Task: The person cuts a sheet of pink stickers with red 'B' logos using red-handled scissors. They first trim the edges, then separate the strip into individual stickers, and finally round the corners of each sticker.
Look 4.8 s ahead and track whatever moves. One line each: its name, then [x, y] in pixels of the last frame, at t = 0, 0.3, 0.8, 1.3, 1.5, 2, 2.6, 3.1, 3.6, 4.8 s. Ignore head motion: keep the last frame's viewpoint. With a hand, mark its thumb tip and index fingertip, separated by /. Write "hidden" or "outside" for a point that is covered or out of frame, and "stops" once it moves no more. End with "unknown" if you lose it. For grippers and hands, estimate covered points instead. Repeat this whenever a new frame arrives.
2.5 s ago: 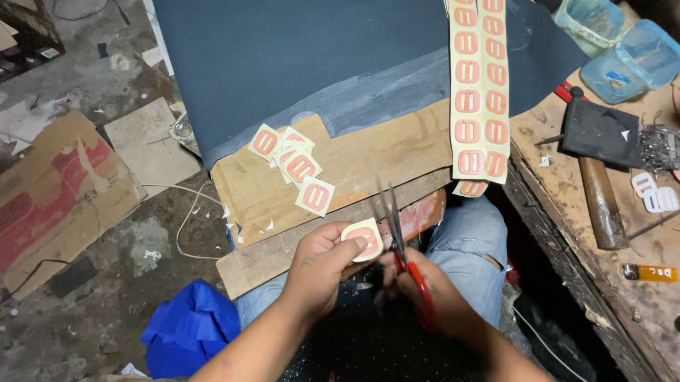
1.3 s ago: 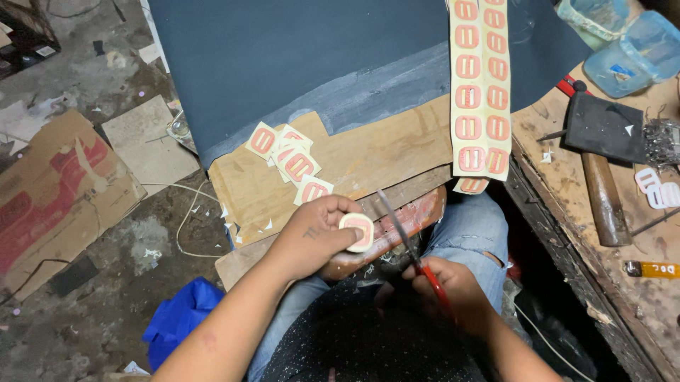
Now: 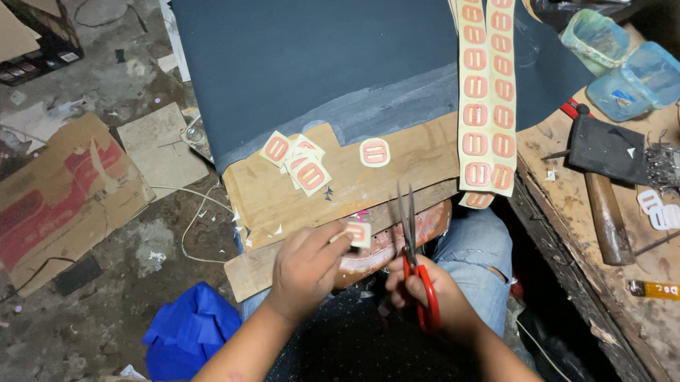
red-handled scissors: [412, 260] [443, 228] [399, 264] [404, 267] [405, 273] [407, 274] [404, 269] [410, 280] [412, 278] [414, 285]
pink sticker on cream backing: [356, 233] [388, 254] [366, 223] [365, 225] [363, 228] [361, 226] [372, 242] [363, 244] stops
left hand: [346, 253]/[346, 237] [380, 281]/[375, 250] [368, 224]/[371, 215] [370, 226]/[369, 213] [369, 229]/[366, 210] [365, 224]/[373, 215] [379, 244]/[390, 241] [368, 249]/[380, 247] [370, 252]/[374, 247] [364, 251]/[367, 237]
right hand: [408, 276]/[391, 267] [405, 261]/[409, 240] [391, 282]/[377, 265] [402, 282]/[386, 278] [403, 292]/[392, 286] [402, 295]/[393, 287] [398, 288]/[385, 277] [407, 301]/[397, 292] [411, 299]/[396, 288] [412, 306]/[401, 302]

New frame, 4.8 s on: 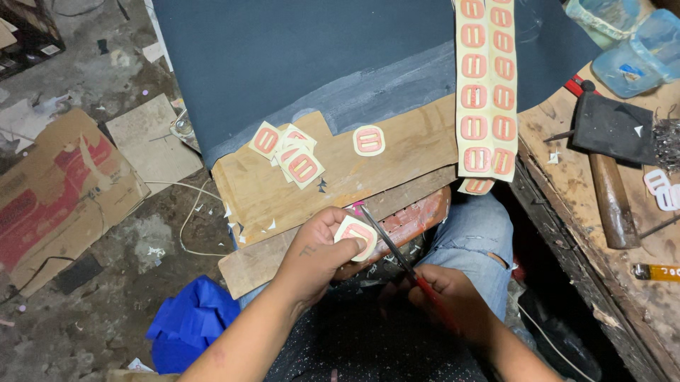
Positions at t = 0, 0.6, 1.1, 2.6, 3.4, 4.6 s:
red-handled scissors: [413, 274] [406, 269] [405, 269] [424, 262] [426, 262] [416, 267]
pink sticker on cream backing: [355, 239] [364, 245] [365, 246] [381, 223] [383, 224] [378, 140]
left hand: [361, 243]/[364, 229] [370, 249]/[376, 240] [371, 252]/[379, 241] [384, 225]/[386, 195] [385, 226]/[383, 199] [393, 226]/[390, 212]
right hand: [412, 295]/[401, 291] [403, 293]/[388, 278] [404, 292]/[389, 279] [421, 278]/[410, 273] [420, 277]/[410, 272] [455, 282]/[405, 298]

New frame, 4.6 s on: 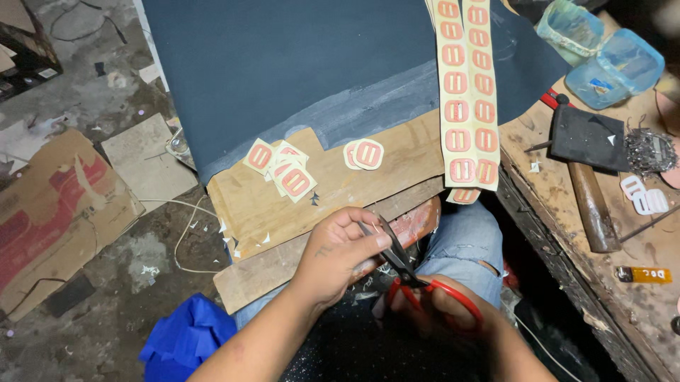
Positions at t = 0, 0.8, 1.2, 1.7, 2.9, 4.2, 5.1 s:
red-handled scissors: [409, 277] [419, 274] [407, 267] [395, 260] [406, 275] [400, 268] [406, 276]
pink sticker on cream backing: [295, 183] [298, 182] [301, 195] [361, 229] [364, 254] [366, 242] [357, 234]
left hand: [384, 236]/[381, 222] [309, 197]/[284, 166] [311, 196]/[311, 192] [359, 227]/[374, 228] [368, 253]/[376, 250] [370, 243]/[383, 243] [361, 233]/[372, 223]
right hand: [446, 290]/[400, 308] [451, 285]/[416, 314] [413, 288]/[392, 284] [395, 276]/[372, 266] [408, 304]/[393, 288] [397, 290]/[382, 277] [404, 297]/[395, 292]

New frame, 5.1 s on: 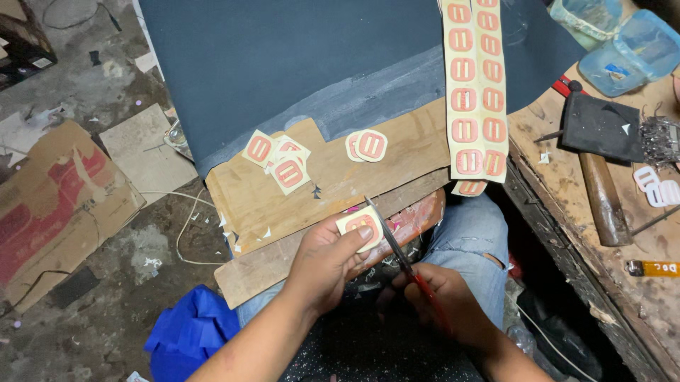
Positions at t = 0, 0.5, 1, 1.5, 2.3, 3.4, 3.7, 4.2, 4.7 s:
red-handled scissors: [409, 268] [401, 261] [412, 273] [408, 270] [410, 274] [437, 256] [428, 265] [430, 280] [430, 259]
pink sticker on cream backing: [360, 228] [366, 237] [360, 240] [364, 242] [364, 246] [359, 192] [369, 145] stops
left hand: [364, 227]/[375, 217] [373, 238]/[386, 236] [366, 247]/[378, 241] [371, 247]/[378, 238] [369, 256]/[383, 248] [367, 198]/[364, 175] [379, 182]/[365, 159] [358, 207]/[359, 195] [296, 188]/[273, 156]
right hand: [407, 290]/[398, 285] [397, 280]/[383, 268] [410, 290]/[401, 286] [407, 293]/[392, 279] [410, 294]/[395, 293] [445, 270]/[420, 273] [448, 280]/[408, 283] [464, 295]/[414, 301] [448, 281]/[409, 280]

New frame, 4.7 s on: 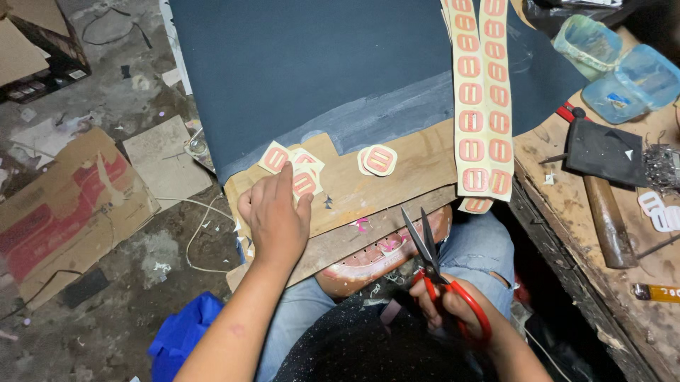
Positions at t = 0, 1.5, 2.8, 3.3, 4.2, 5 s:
red-handled scissors: [436, 274] [413, 276] [416, 285] [415, 280] [413, 288] [408, 282]
pink sticker on cream backing: [305, 185] [364, 235] [369, 253] [364, 255] [366, 258] [372, 254]
left hand: [308, 198]/[288, 167] [368, 238]/[362, 223] [368, 254]/[384, 254] [369, 261]/[378, 254] [367, 262]/[381, 262] [376, 255]/[386, 249]
right hand: [453, 296]/[414, 294] [410, 295]/[401, 292] [415, 304]/[405, 294] [413, 302]/[399, 291] [410, 308]/[400, 301] [405, 300]/[390, 288]

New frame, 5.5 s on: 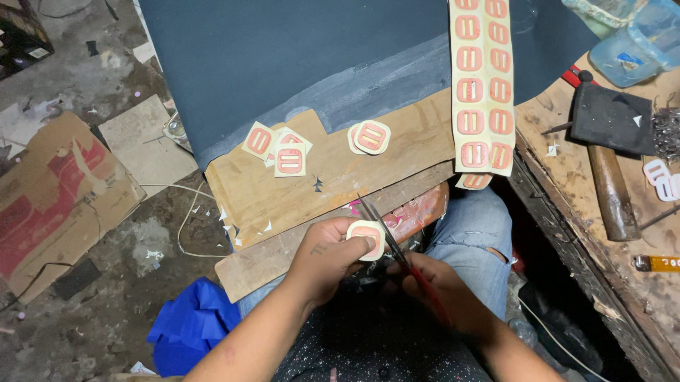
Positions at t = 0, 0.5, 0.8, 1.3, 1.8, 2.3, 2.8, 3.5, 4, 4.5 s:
red-handled scissors: [406, 264] [411, 271] [420, 259] [426, 238] [434, 236] [437, 231] [402, 261] [416, 260] [414, 242] [401, 247]
pink sticker on cream backing: [365, 240] [357, 245] [365, 254] [379, 270] [380, 262] [378, 197] [387, 140] stops
pink sticker on cream backing: [290, 159] [290, 159] [290, 159] [290, 159] [290, 159] [290, 159] [290, 159] [293, 160] [323, 186] [372, 220]
left hand: [371, 241]/[381, 235] [363, 250]/[374, 251] [371, 263]/[379, 254] [386, 283]/[386, 275] [389, 271]/[391, 250] [384, 204]/[379, 176] [391, 228]/[393, 210] [307, 172]/[281, 148] [333, 195]/[328, 174] [376, 221]/[378, 207]
right hand: [402, 281]/[389, 275] [411, 295]/[407, 291] [408, 281]/[404, 272] [398, 267]/[404, 264] [401, 262]/[406, 248] [409, 254]/[418, 243] [426, 271]/[411, 313] [427, 283]/[394, 282] [401, 268]/[404, 251] [398, 264]/[383, 250]

